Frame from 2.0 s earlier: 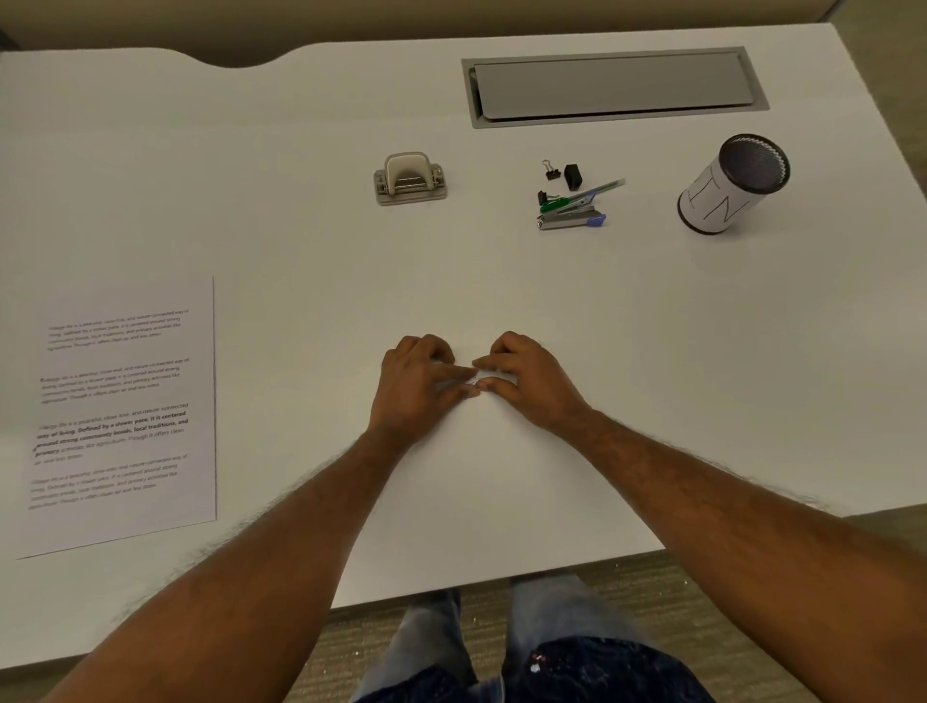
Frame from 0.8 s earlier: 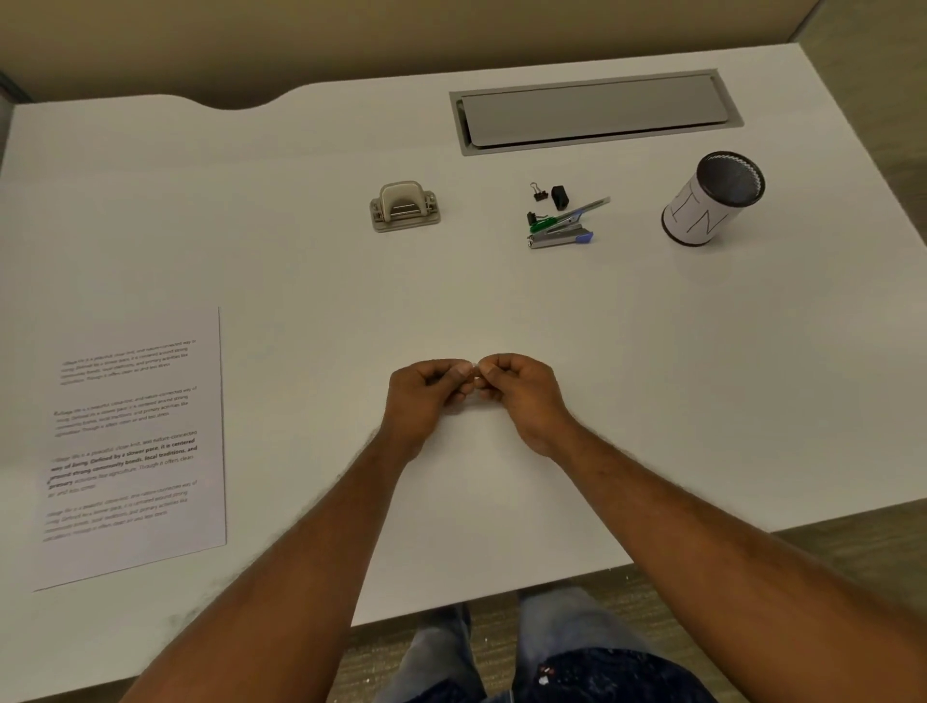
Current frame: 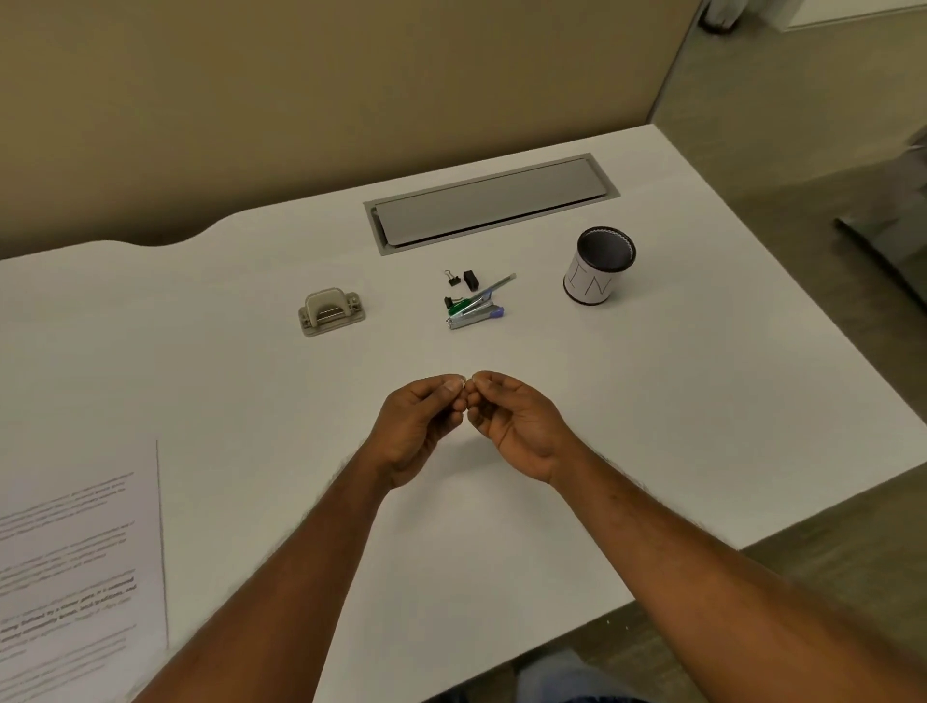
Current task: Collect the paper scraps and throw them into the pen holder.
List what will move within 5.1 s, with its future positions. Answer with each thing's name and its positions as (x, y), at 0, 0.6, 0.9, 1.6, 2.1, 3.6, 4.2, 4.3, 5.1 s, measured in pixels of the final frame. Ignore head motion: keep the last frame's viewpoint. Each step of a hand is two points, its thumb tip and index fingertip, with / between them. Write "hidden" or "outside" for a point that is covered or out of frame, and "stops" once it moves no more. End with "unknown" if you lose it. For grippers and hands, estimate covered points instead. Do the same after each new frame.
bunch of small white paper scraps: (466, 384) (595, 250) (621, 220) (610, 255) (611, 256) hidden hidden hidden hidden
left hand: (456, 386)/(470, 385) (584, 254)/(593, 254) (614, 218)/(619, 224) (599, 225)/(610, 224) (596, 233)/(607, 233) (429, 432)/(432, 429) (372, 494)/(396, 474) (369, 501)/(397, 469) (403, 534)/(375, 477)
right hand: (478, 381)/(469, 380) (603, 255)/(601, 249) (625, 224)/(621, 221) (638, 222)/(620, 222) (639, 236)/(622, 237) (498, 417)/(492, 411) (453, 505)/(465, 442) (452, 513)/(478, 445) (420, 489)/(421, 433)

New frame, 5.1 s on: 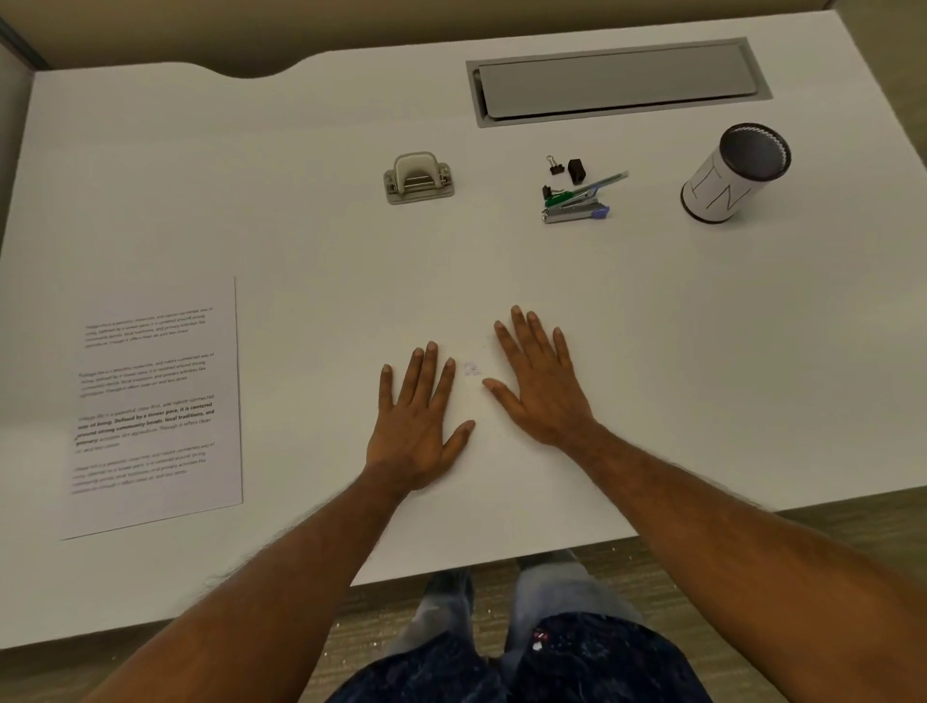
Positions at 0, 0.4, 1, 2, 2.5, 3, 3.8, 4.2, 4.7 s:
bunch of small white paper scraps: (471, 370) (471, 370) (471, 370) (476, 362) (483, 368) (481, 368) (530, 338) (611, 294) (724, 215)
left hand: (468, 419)/(445, 359) (488, 408)/(473, 352) (437, 356)/(440, 351) (468, 377)/(461, 350) (473, 375)/(470, 361) (470, 363)/(468, 364) (524, 327)/(543, 336) (610, 277)/(626, 290) (721, 198)/(735, 207)
right hand: (490, 380)/(500, 325) (491, 366)/(490, 316) (512, 387)/(518, 366) (506, 372)/(483, 355) (484, 374)/(487, 353) (491, 365)/(488, 367) (541, 327)/(533, 332) (621, 278)/(613, 280) (749, 196)/(735, 197)

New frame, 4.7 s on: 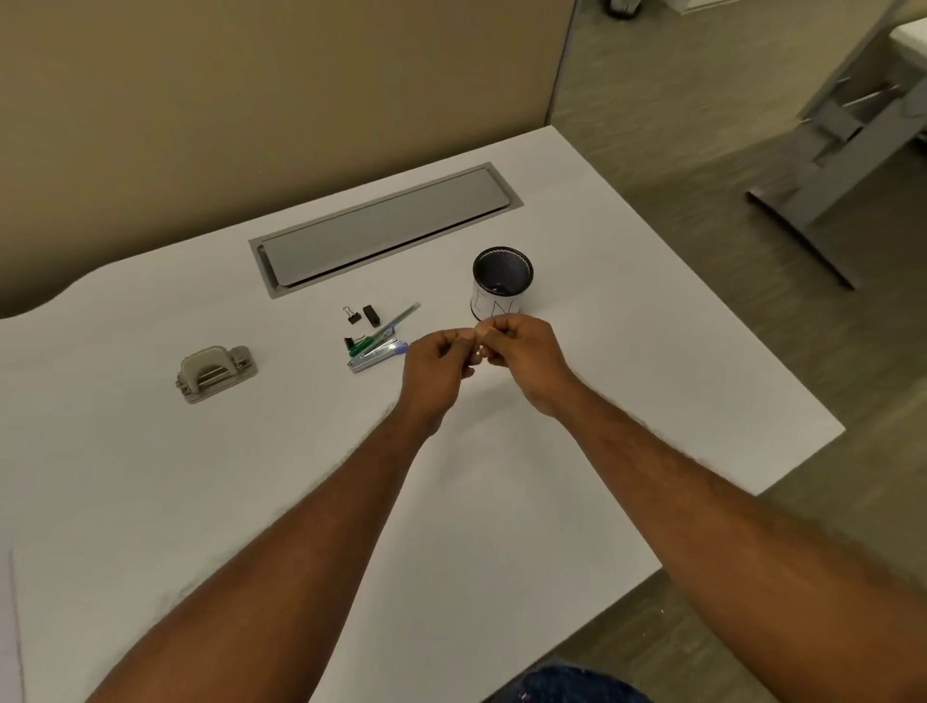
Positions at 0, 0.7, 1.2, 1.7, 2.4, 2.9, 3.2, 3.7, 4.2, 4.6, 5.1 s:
bunch of small white paper scraps: (479, 345) (500, 260) (503, 287) (503, 287) hidden hidden hidden hidden hidden hidden hidden
left hand: (467, 337)/(482, 339) (495, 254)/(494, 258) (493, 259)/(495, 259) (479, 268)/(495, 251) (413, 419)/(417, 383) (324, 566)/(287, 490) (303, 621)/(230, 547) (348, 601)/(303, 530) (302, 611)/(244, 540) (286, 620)/(232, 553) (281, 605)/(238, 551)
right hand: (484, 333)/(474, 336) (510, 252)/(506, 254) (515, 253)/(513, 252) (538, 257)/(513, 250) (476, 388)/(460, 375) (397, 493)/(389, 446) (395, 535)/(405, 473) (401, 561)/(420, 494) (349, 595)/(369, 513) (333, 578)/(333, 515) (324, 552)/(323, 531)

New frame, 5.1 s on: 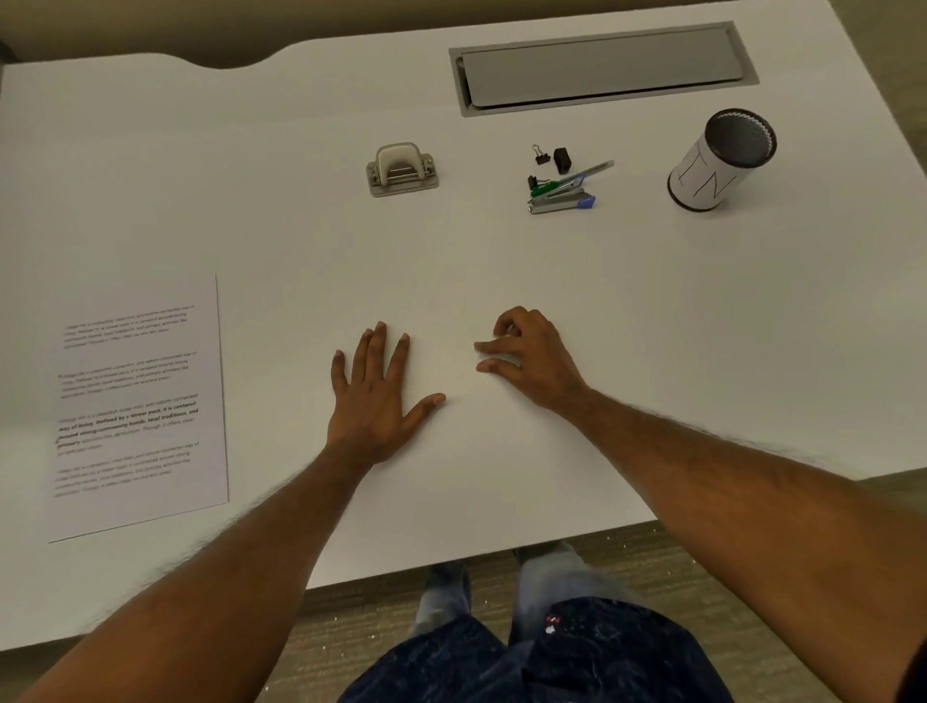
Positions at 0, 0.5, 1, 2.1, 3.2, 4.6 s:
tiny white paper scrap: (478, 357) (476, 359) (529, 338) (585, 295) (802, 87) hidden
left hand: (436, 391)/(400, 338) (424, 362)/(403, 341) (474, 369)/(463, 356) (479, 259)/(485, 277) (763, 109)/(755, 135) (749, 124)/(786, 92)
right hand: (479, 362)/(478, 346) (484, 353)/(484, 359) (531, 339)/(532, 346) (581, 298)/(574, 310) (783, 106)/(776, 105) (796, 117)/(786, 73)

